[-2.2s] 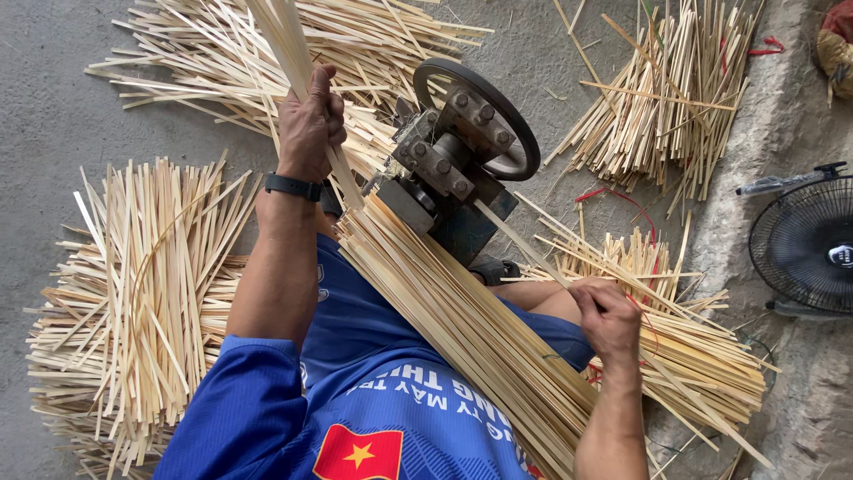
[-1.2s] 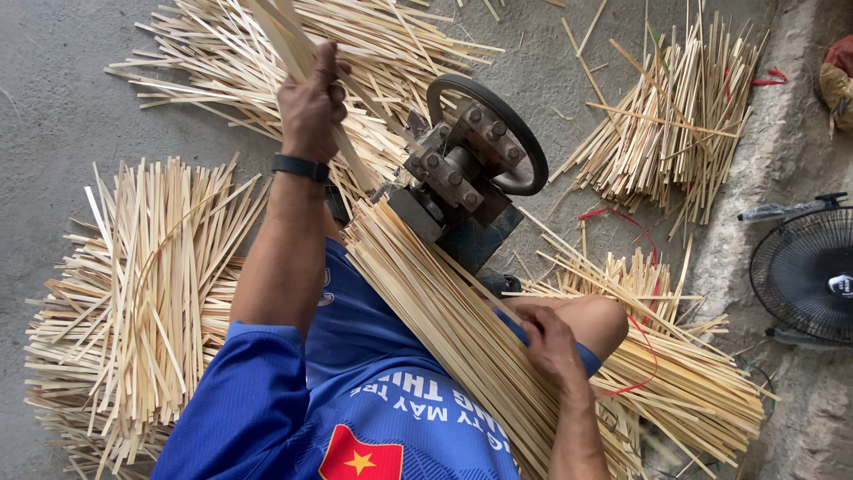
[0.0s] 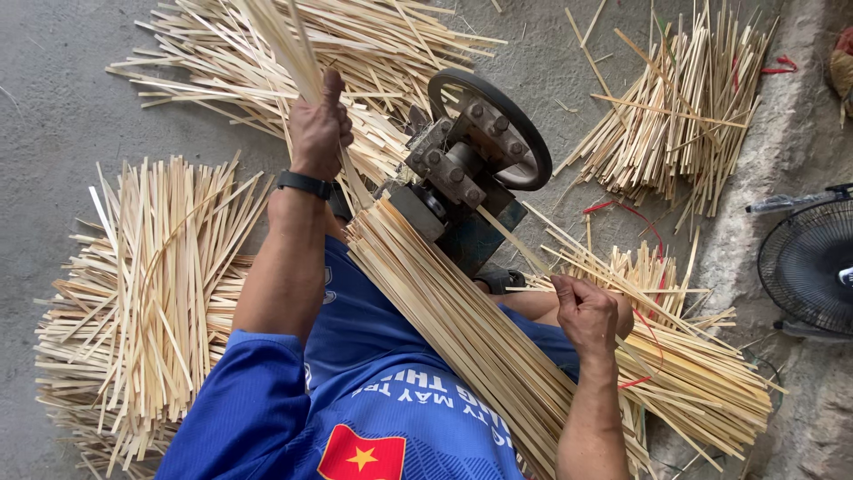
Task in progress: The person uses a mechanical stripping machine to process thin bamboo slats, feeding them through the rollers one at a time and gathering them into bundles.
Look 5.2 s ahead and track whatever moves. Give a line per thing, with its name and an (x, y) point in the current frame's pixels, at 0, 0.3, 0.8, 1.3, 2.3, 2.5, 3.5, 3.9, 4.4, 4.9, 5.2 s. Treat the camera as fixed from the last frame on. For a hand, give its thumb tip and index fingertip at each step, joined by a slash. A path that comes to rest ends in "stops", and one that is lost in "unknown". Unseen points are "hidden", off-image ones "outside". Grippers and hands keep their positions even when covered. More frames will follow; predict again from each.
bunch of bamboo slats: (299, 64) (328, 73) (405, 122) (167, 140) (90, 261) (119, 297) hidden hidden hidden hidden hidden
thin bamboo slat: (513, 240) (499, 228) hidden hidden hidden hidden hidden hidden hidden hidden hidden
thin bamboo slat: hidden hidden (476, 144) (455, 184) hidden hidden hidden hidden hidden hidden hidden
thin bamboo slat: hidden hidden hidden hidden hidden hidden (585, 368) (559, 284) (402, 128) (311, 70) (336, 87)
thin bamboo slat: hidden hidden hidden hidden hidden hidden hidden hidden hidden (608, 327) (507, 232)
left hand: (329, 74)/(340, 92) (354, 87)/(363, 104) (404, 211)/(415, 218) (229, 239)/(262, 261) (122, 335)/(117, 330) (158, 361)/(86, 383) (316, 195)/(299, 177) (370, 148)/(360, 134) (396, 106)/(403, 101) (324, 88)/(340, 82) (369, 103)/(376, 113)
right hand: (553, 279)/(557, 278) (557, 292)/(558, 292) (479, 233)/(491, 194) (629, 176)/(636, 168) (550, 145)/(565, 125) (539, 206)/(549, 194) (598, 344)/(601, 344) (572, 292)/(575, 306) (535, 301)/(535, 285) (601, 320)/(602, 316) (556, 278)/(562, 275)

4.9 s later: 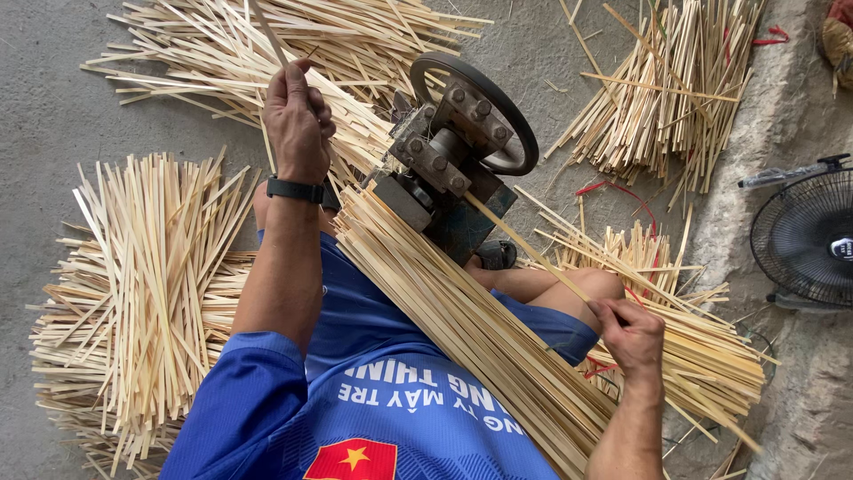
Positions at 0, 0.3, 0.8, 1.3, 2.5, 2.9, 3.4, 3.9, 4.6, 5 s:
bunch of bamboo slats: hidden hidden (328, 73) (286, 61) (317, 81) (284, 79) (279, 84) (275, 88) (326, 81) (277, 63)
thin bamboo slat: (277, 51) (306, 69) hidden hidden hidden hidden hidden hidden hidden hidden
thin bamboo slat: (597, 309) (493, 216) (363, 103) hidden hidden hidden hidden hidden hidden hidden
thin bamboo slat: hidden hidden hidden hidden hidden hidden hidden (621, 324) (478, 210) (331, 87)
left hand: (293, 70)/(310, 63) (342, 85)/(351, 96) (357, 82)/(368, 90) (290, 65)/(315, 67) (352, 91)/(361, 98) (309, 86)/(327, 87) (301, 88)/(317, 90) (301, 88)/(323, 91) (358, 85)/(371, 89) (303, 60)/(320, 54)
right hand: (590, 303)/(592, 299) (544, 262)/(550, 258) (496, 308)/(495, 299) (495, 309)/(497, 303) (528, 276)/(531, 269) (506, 308)/(509, 302) (518, 313)/(524, 311) (596, 307)/(603, 295) (535, 272)/(543, 263) (509, 308)/(508, 298)

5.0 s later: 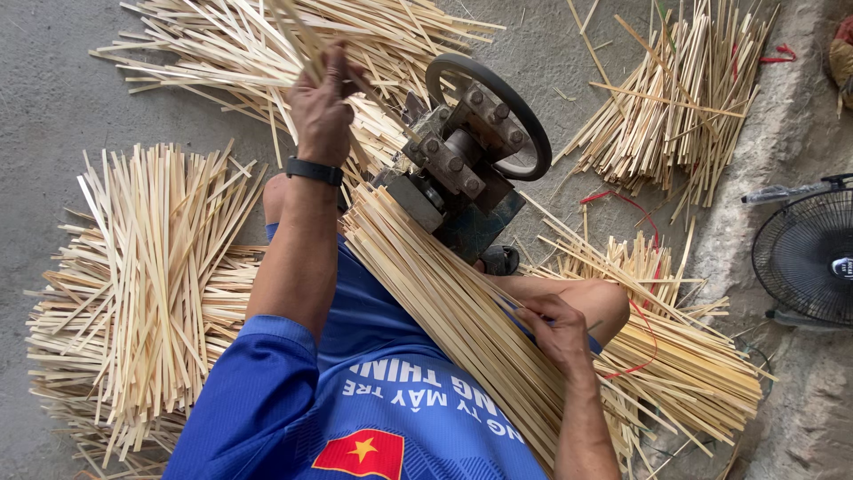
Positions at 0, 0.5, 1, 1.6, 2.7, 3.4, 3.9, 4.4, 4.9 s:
bunch of bamboo slats: (307, 56) (283, 46) (329, 70) (357, 71) (365, 76) (334, 73) (310, 75) (299, 66) (283, 84)
thin bamboo slat: hidden (606, 307) (526, 238) (399, 98) hidden hidden hidden hidden hidden
thin bamboo slat: hidden hidden hidden hidden hidden (623, 324) (509, 235) hidden hidden
left hand: (332, 55)/(349, 49) (286, 54)/(323, 55) (374, 86)/(377, 91) (382, 67)/(397, 76) (383, 75)/(401, 89) (380, 85)/(376, 83) (356, 82)/(357, 78) (317, 70)/(332, 63) (301, 91)/(313, 87)
right hand: (519, 311)/(518, 302) (598, 313)/(605, 305) (559, 271)/(559, 269) (510, 312)/(518, 302) (509, 287)/(511, 275) (575, 294)/(583, 288) (534, 262)/(539, 255) (501, 302)/(503, 298) (579, 317)/(575, 313)

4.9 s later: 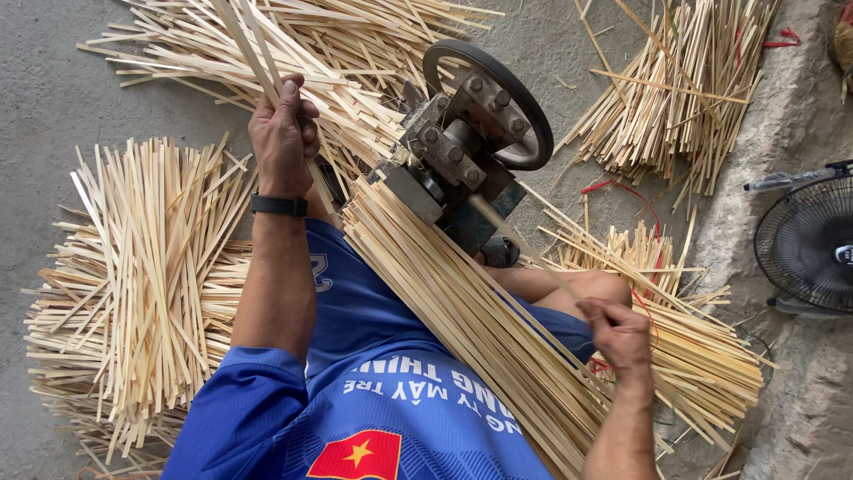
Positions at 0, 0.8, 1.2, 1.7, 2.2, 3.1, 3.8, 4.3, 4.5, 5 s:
bunch of bamboo slats: (268, 77) (354, 70) (282, 47) (320, 68) (338, 62) (318, 69) (306, 51) (296, 67) (327, 72) (314, 62)
thin bamboo slat: (586, 304) (486, 201) hidden hidden hidden hidden hidden hidden hidden hidden
thin bamboo slat: hidden hidden (571, 315) (536, 247) (386, 100) hidden hidden hidden hidden hidden
thin bamboo slat: hidden hidden hidden hidden hidden (548, 263) (355, 77) hidden hidden hidden
thin bamboo slat: hidden hidden hidden hidden hidden hidden (548, 312) (591, 296) (526, 242) (374, 96)
left hand: (288, 85)/(299, 80) (382, 73)/(390, 83) (311, 43)/(333, 51) (361, 74)/(361, 74) (366, 64)/(379, 75) (358, 77)/(361, 82) (340, 52)/(352, 66) (328, 64)/(337, 87) (370, 82)/(373, 85) (354, 62)/(362, 69)
right hand: (576, 307)/(573, 303) (539, 264)/(536, 271) (555, 301)/(550, 299) (534, 248)/(539, 253) (497, 307)/(498, 299) (551, 271)/(558, 275) (531, 302)/(532, 296) (559, 283)/(567, 282) (541, 264)/(546, 258) (502, 307)/(504, 292)

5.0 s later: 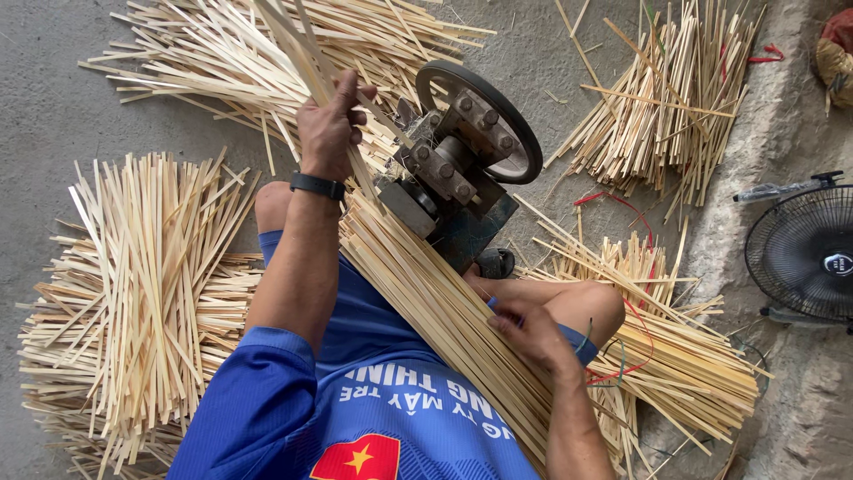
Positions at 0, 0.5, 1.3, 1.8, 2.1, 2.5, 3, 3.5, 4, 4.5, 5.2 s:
bunch of bamboo slats: (312, 73) (227, 60) (312, 72) (259, 54) (256, 62) (277, 68) (310, 75) (297, 63) (256, 70) (317, 80) (221, 54)
thin bamboo slat: hidden (580, 326) (482, 214) hidden hidden hidden hidden hidden hidden hidden hidden
thin bamboo slat: hidden hidden hidden (526, 323) (576, 324) (598, 309) (504, 234) (358, 88) hidden hidden hidden
thin bamboo slat: hidden hidden hidden hidden hidden hidden hidden hidden (602, 310) (482, 213) hidden
left hand: (351, 74)/(359, 81) (243, 48)/(273, 45) (351, 88)/(359, 92) (282, 44)/(301, 49) (264, 60)/(300, 61) (293, 62)/(314, 89) (365, 94)/(359, 95) (330, 58)/(343, 69) (275, 61)/(301, 72) (366, 86)/(365, 89) (235, 38)/(266, 33)
right hand: (497, 313)/(499, 298) (577, 325)/(579, 324) (538, 270)/(540, 265) (512, 307)/(513, 300) (565, 318)/(566, 317) (594, 303)/(606, 313) (546, 269)/(548, 265) (508, 311)/(508, 304) (587, 299)/(596, 309) (549, 277)/(553, 273) (533, 322)/(532, 318)

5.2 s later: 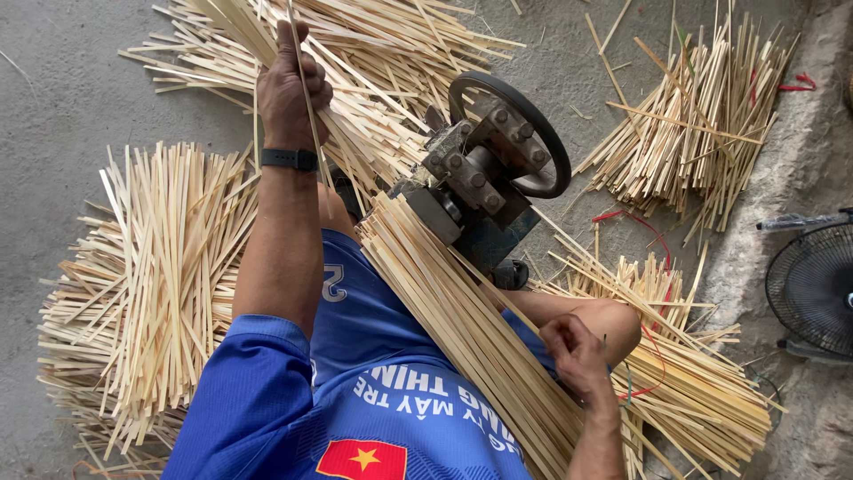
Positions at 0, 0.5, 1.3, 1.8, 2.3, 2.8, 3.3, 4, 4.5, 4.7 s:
bunch of bamboo slats: (261, 47) (252, 40) (349, 76) (275, 42) (284, 60) (356, 78) (319, 34) (481, 141) (325, 121) (205, 63)
thin bamboo slat: (557, 347) (615, 336) (408, 111) hidden hidden hidden hidden hidden hidden hidden
thin bamboo slat: hidden hidden hidden (560, 345) (628, 328) (502, 219) (375, 56) hidden hidden hidden
thin bamboo slat: hidden hidden hidden hidden hidden hidden hidden (541, 151) (669, 265) (693, 347)
left hand: (278, 32)/(306, 29) (273, 25)/(290, 44) (394, 83)/(393, 80) (295, 26)/(324, 23) (308, 47)/(331, 55) (396, 84)/(391, 86) (352, 28)/(356, 26) (450, 275)/(465, 268) (324, 193)/(354, 186) (246, 91)/(265, 70)
right hand: (544, 332)/(543, 329) (614, 334)/(609, 334) (528, 320)/(530, 312) (542, 331)/(543, 333) (627, 328)/(633, 324) (573, 296)/(580, 293) (548, 302)/(550, 295) (545, 145)/(559, 118) (699, 281)/(706, 295) (681, 335)/(693, 346)

